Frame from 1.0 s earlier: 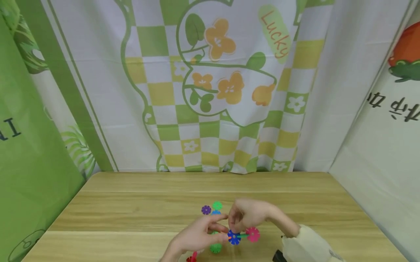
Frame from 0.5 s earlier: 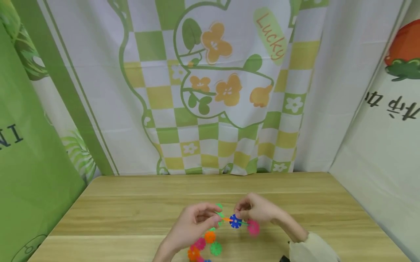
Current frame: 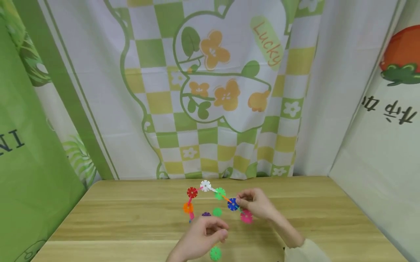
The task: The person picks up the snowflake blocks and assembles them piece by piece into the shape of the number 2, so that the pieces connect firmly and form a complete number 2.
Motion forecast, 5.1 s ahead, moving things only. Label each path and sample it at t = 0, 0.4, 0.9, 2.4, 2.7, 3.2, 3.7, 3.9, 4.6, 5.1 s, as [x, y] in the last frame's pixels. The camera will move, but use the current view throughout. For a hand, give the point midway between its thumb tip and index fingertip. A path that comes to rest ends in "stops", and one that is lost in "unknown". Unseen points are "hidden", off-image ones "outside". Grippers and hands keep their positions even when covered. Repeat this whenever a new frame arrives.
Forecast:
multicolored snowflake block chain: [220, 194] [215, 189] [210, 190] [226, 188] [229, 189] [227, 187] [217, 181] stops
darker green snowflake block: [215, 254] [215, 254] [215, 254] [215, 254] [215, 254] [215, 254] [215, 254] [215, 254] [217, 249] [220, 243]
left hand: [231, 228] [221, 214] [217, 208] [222, 206] [221, 205] [221, 204] [213, 198] stops
right hand: [238, 201] [230, 201] [221, 205] [225, 205] [225, 205] [224, 202] [221, 225] [218, 239] [220, 249] [223, 238]

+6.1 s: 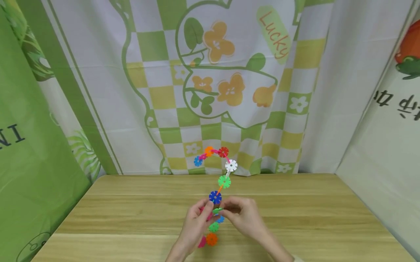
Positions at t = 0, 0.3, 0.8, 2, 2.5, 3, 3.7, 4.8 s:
multicolored snowflake block chain: [224, 182] [225, 183] [225, 180] [229, 186] [231, 187] [229, 185] [220, 179] [220, 180]
left hand: [219, 200] [220, 201] [221, 202] [226, 209] [227, 207] [227, 208] [221, 203] [220, 204]
right hand: [222, 210] [221, 211] [220, 209] [225, 204] [225, 203] [225, 201] [226, 216] [222, 214]

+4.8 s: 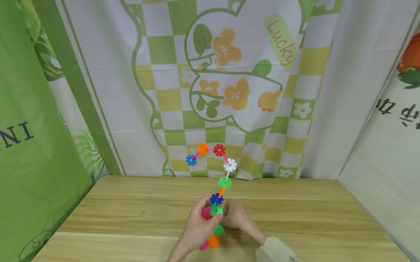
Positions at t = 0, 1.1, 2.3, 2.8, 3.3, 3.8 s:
right hand: [225, 217] [236, 207] [233, 211] stops

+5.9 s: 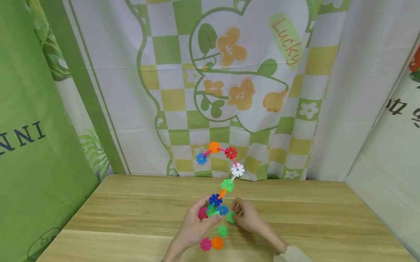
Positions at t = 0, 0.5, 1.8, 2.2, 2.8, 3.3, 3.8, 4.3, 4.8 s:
multicolored snowflake block chain: [228, 186] [232, 191] [232, 192] [233, 192] [232, 189] [228, 186] [222, 181] stops
darker green snowflake block: [213, 211] [215, 215] [217, 218] [218, 217] [220, 217] [217, 214] [212, 211] stops
light blue snowflake block: [222, 210] [225, 215] [227, 217] [228, 217] [229, 215] [226, 213] [221, 209] stops
light green snowflake block: [231, 217] [240, 214] [237, 216] [238, 216] [238, 215] [235, 212] [231, 206] stops
right hand: [235, 212] [243, 213] [242, 216] [241, 216] [243, 214] [243, 211] [236, 210] [225, 219] [225, 227]

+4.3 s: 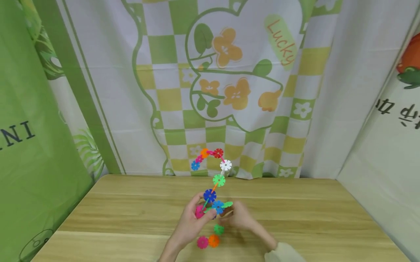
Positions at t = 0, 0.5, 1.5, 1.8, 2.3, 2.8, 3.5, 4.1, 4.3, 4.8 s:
multicolored snowflake block chain: [219, 180] [219, 180] [220, 181] [218, 181] [219, 182] [224, 185] [223, 189] [223, 185] [221, 184] [219, 180]
green snowflake block: [219, 229] [218, 228] [225, 220] [233, 211] [239, 204] [238, 206] [234, 207] [237, 204] [237, 203] [236, 200]
right hand: [222, 217] [221, 226] [230, 216] [237, 209] [242, 202] [242, 203] [237, 205] [239, 201] [240, 200] [245, 198]

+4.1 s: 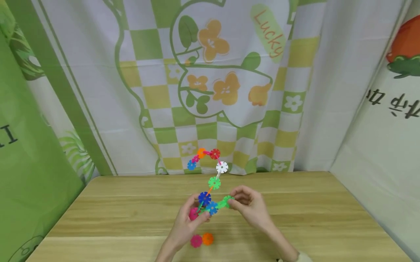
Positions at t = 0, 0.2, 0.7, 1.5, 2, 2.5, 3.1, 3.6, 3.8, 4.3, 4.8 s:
multicolored snowflake block chain: [215, 183] [213, 182] [210, 178] [210, 178] [210, 177] [210, 177] [210, 178] [210, 179] [209, 179] [204, 177] [205, 178]
orange snowflake block: [208, 239] [208, 239] [208, 239] [208, 239] [208, 239] [207, 237] [210, 234] [221, 221] [223, 216] [235, 196] [236, 195]
right hand: [231, 199] [232, 197] [238, 195] [211, 214] [208, 229] [210, 236] [213, 230] [225, 217] [226, 210] [238, 194] [239, 195]

